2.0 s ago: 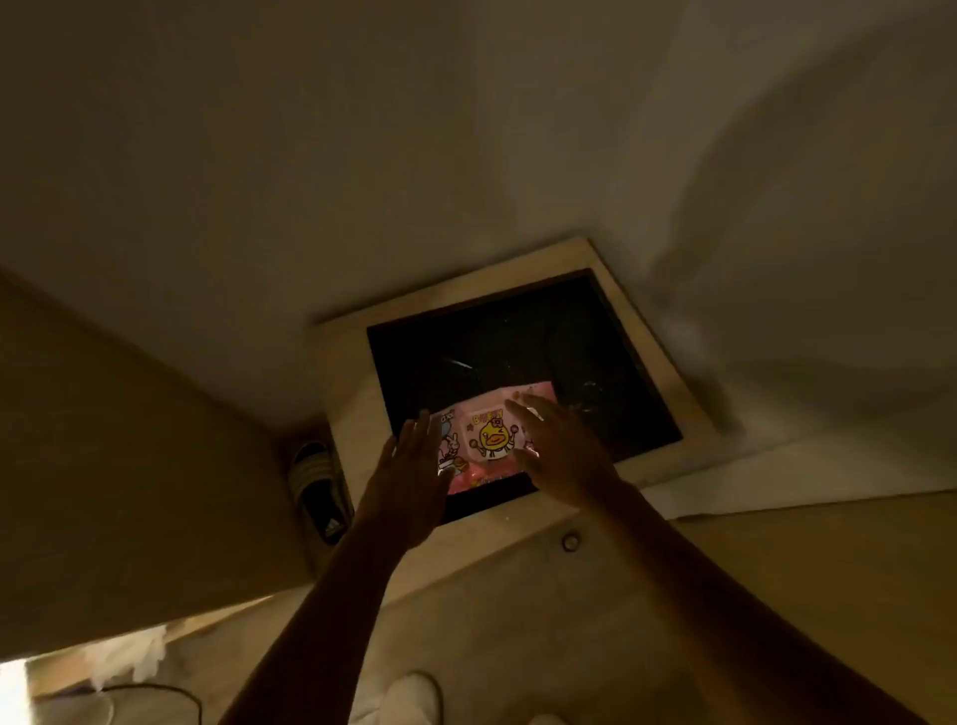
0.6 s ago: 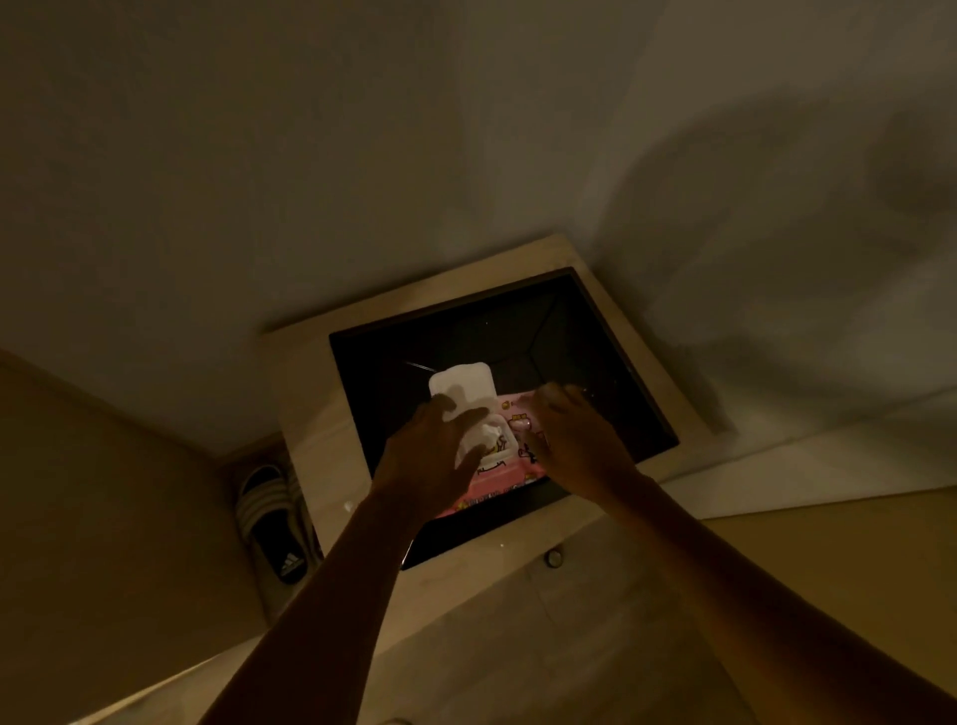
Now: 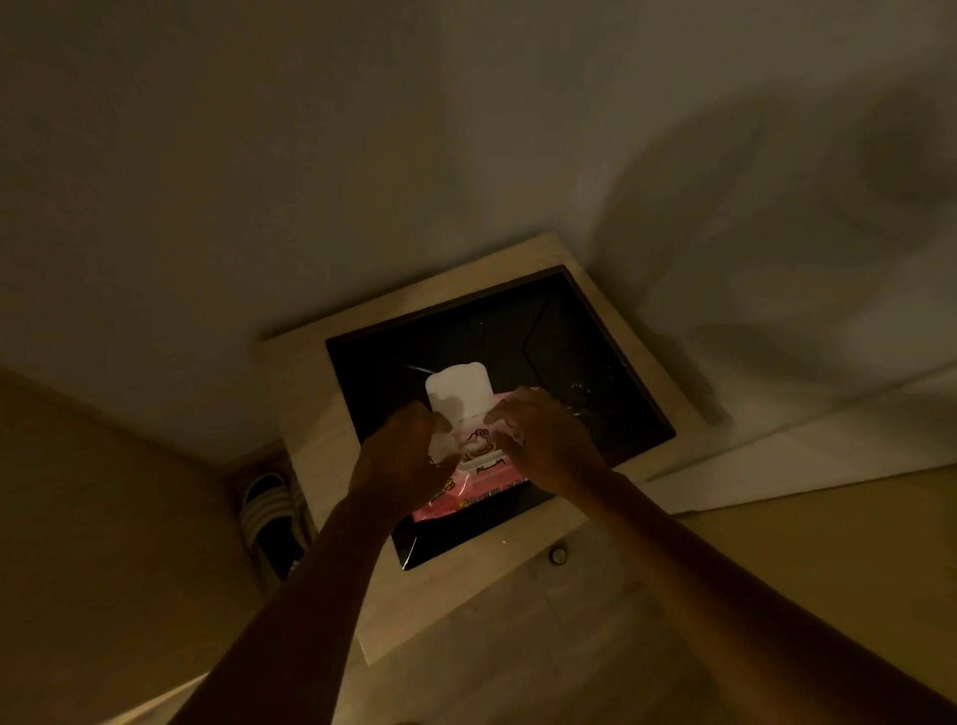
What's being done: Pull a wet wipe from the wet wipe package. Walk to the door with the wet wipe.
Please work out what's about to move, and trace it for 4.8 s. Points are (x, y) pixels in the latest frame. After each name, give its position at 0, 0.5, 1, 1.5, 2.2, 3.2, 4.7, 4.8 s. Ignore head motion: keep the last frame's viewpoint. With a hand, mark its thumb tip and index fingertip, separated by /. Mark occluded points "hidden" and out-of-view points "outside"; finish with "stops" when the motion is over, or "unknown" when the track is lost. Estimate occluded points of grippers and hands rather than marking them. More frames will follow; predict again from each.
pink wet wipe package: (473, 453) (473, 454) (456, 466) (461, 477) (501, 491) stops
white wet wipe: hidden hidden (469, 432) (523, 397) hidden hidden hidden hidden
left hand: (460, 453)/(446, 421) (465, 458)/(451, 431) (447, 474)/(424, 437) (454, 457)/(441, 407) unknown
right hand: (493, 429)/(489, 415) (474, 451)/(476, 448) (493, 399)/(492, 414) (544, 364)/(539, 366) unknown

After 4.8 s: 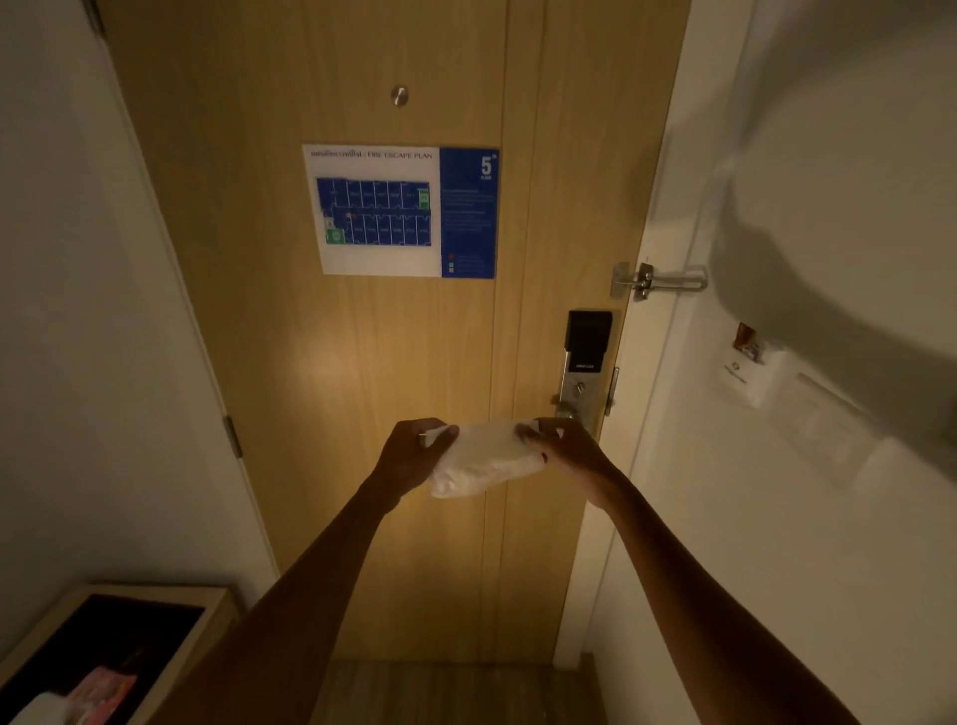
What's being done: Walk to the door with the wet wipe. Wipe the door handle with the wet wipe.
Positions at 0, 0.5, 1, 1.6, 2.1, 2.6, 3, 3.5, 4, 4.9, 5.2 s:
white wet wipe: (483, 457) (506, 453) (530, 467) (548, 458) (569, 464) (591, 453) (596, 409) (578, 418) (538, 440) stops
left hand: (457, 428)/(455, 446) (474, 423)/(476, 439) (504, 421)/(508, 425) (525, 424)/(528, 429) (546, 446)/(542, 447) (539, 445)/(539, 444) (519, 432)/(519, 432) stops
right hand: (520, 431)/(520, 436) (546, 451)/(543, 423) (568, 440)/(561, 438) (585, 430)/(574, 440) (576, 449)/(576, 450) (603, 433)/(602, 434) (595, 416)/(591, 412) (554, 425)/(552, 415) (537, 422)/(536, 419) stops

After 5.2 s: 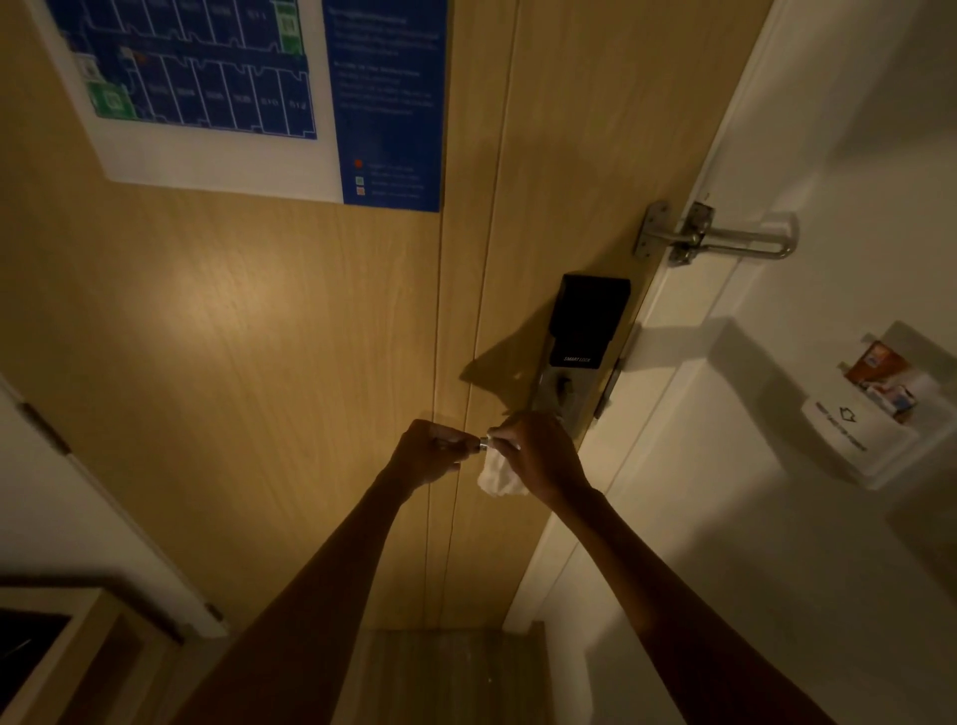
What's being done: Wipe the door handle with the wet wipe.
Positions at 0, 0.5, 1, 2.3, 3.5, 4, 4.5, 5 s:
white wet wipe: (499, 469) (497, 471) (502, 465) (545, 449) (558, 433) (543, 435) (545, 433) (540, 442)
left hand: (473, 448)/(473, 443) (470, 437)/(474, 442) (441, 399)/(479, 445) (454, 402)/(478, 444) (471, 427)/(480, 441) (476, 433)/(483, 441) (477, 427)/(480, 438) (466, 427)/(482, 443)
right hand: (490, 439)/(492, 432) (483, 443)/(484, 434) (487, 449)/(488, 434) (538, 468)/(536, 440) (544, 455)/(544, 433) (528, 456)/(525, 435) (537, 459)/(531, 434) (526, 449)/(526, 435)

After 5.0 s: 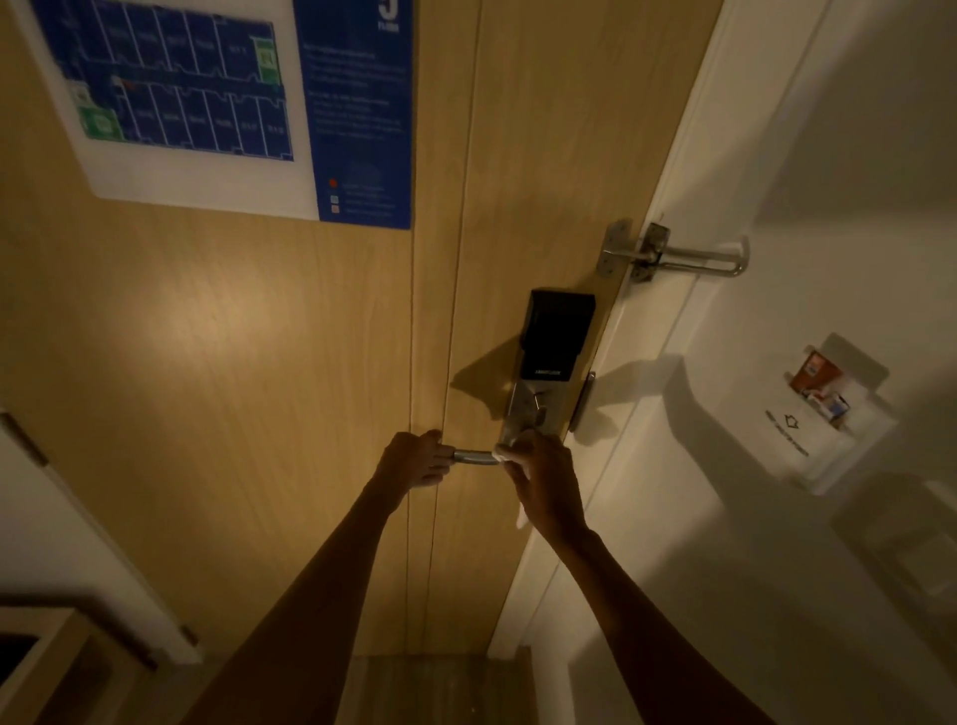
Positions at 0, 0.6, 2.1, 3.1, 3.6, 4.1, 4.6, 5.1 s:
white wet wipe: (513, 454) (504, 476) (498, 412) (481, 447) (464, 458) (475, 463) (481, 463) (500, 462)
left hand: (439, 438)/(454, 454) (437, 440)/(452, 452) (414, 409)/(452, 459) (420, 412)/(452, 456) (422, 414)/(452, 459) stops
right hand: (499, 460)/(499, 447) (488, 456)/(489, 445) (510, 393)/(517, 386) (468, 444)/(484, 434) (457, 452)/(464, 445) (475, 453)/(478, 449) (476, 456)/(477, 451) (501, 471)/(496, 453)

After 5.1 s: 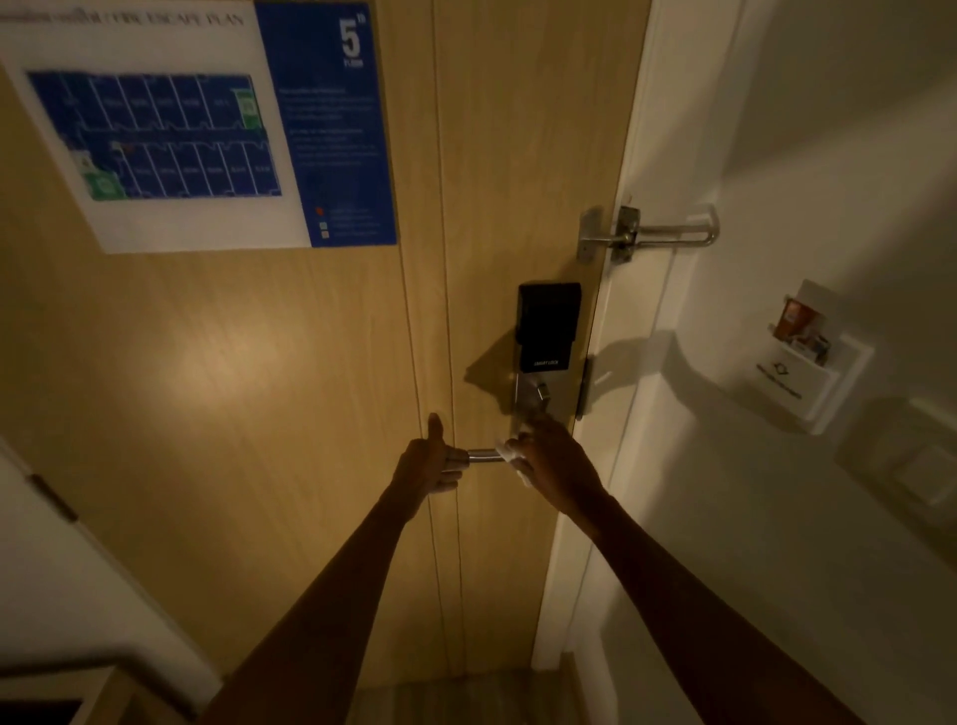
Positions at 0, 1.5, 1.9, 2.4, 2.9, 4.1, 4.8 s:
white wet wipe: (513, 456) (485, 466) (490, 465) (477, 453) (479, 455) (522, 455) (522, 453)
left hand: (437, 417)/(470, 461) (424, 422)/(465, 459) (422, 423)/(466, 461) (419, 427)/(466, 459) (416, 426)/(463, 457) (467, 463)/(468, 453) (469, 454)/(468, 451)
right hand: (515, 465)/(507, 448) (475, 459)/(484, 463) (476, 447)/(479, 460) (470, 461)/(470, 445) (484, 465)/(486, 449) (535, 428)/(541, 456) (517, 446)/(533, 438)

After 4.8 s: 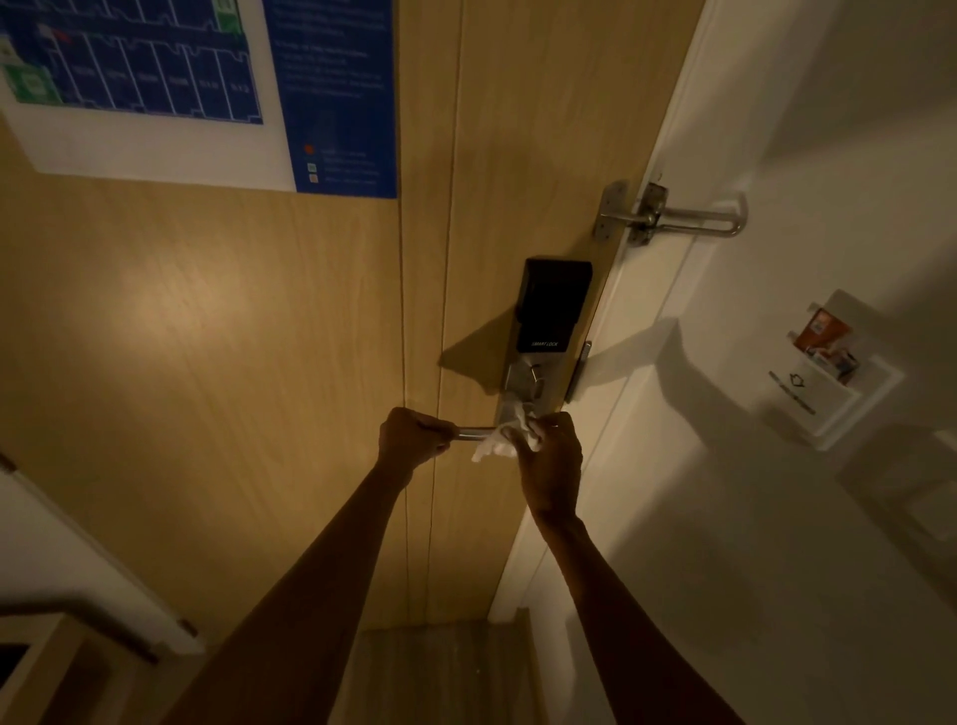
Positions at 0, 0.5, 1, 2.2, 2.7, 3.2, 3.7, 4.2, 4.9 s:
white wet wipe: (510, 435) (551, 419) (525, 424) (535, 412) (536, 438) (527, 429) (542, 427) (494, 434) (478, 428)
right hand: (506, 428)/(522, 420) (550, 415)/(565, 413) (522, 423)/(529, 416) (529, 400)/(542, 409) (532, 413)/(529, 431) (524, 407)/(512, 422) (530, 411)/(544, 433) (495, 444)/(498, 422) (473, 434)/(478, 431)

